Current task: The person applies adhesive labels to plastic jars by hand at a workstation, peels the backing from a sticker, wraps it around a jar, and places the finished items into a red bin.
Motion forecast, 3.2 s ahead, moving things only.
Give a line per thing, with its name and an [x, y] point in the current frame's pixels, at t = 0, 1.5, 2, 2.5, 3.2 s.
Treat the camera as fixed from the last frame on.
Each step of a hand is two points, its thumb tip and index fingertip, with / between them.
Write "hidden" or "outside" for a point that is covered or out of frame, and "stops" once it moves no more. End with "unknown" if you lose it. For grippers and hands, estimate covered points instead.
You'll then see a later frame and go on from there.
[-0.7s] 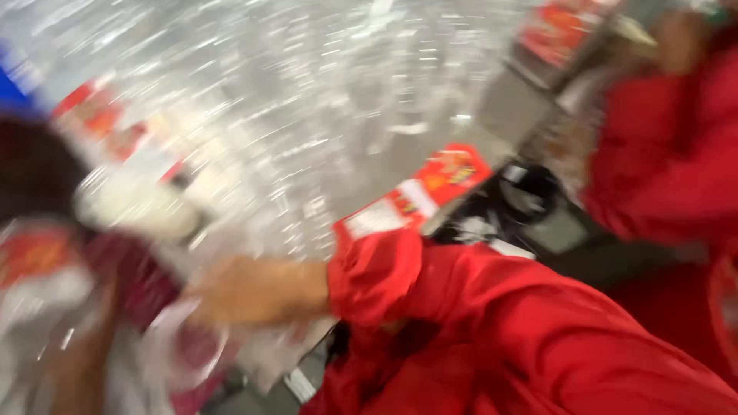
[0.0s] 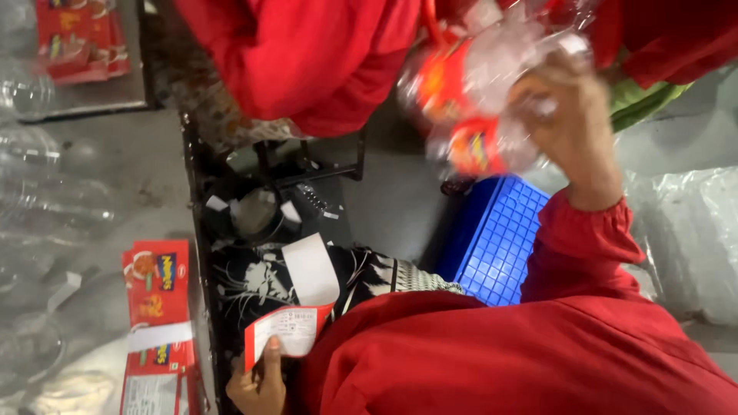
red sticker label with white backing: [286, 331] [280, 316] [285, 316] [255, 325] [255, 340]
left hand: [271, 343]/[267, 339] [277, 334]/[270, 324] [272, 353]/[266, 348] [277, 353]/[277, 351] [258, 353]/[249, 355]
right hand: [513, 107]/[516, 100] [290, 325]/[294, 322] [302, 311]/[298, 312] [298, 337]/[287, 331] [287, 365]/[278, 356]

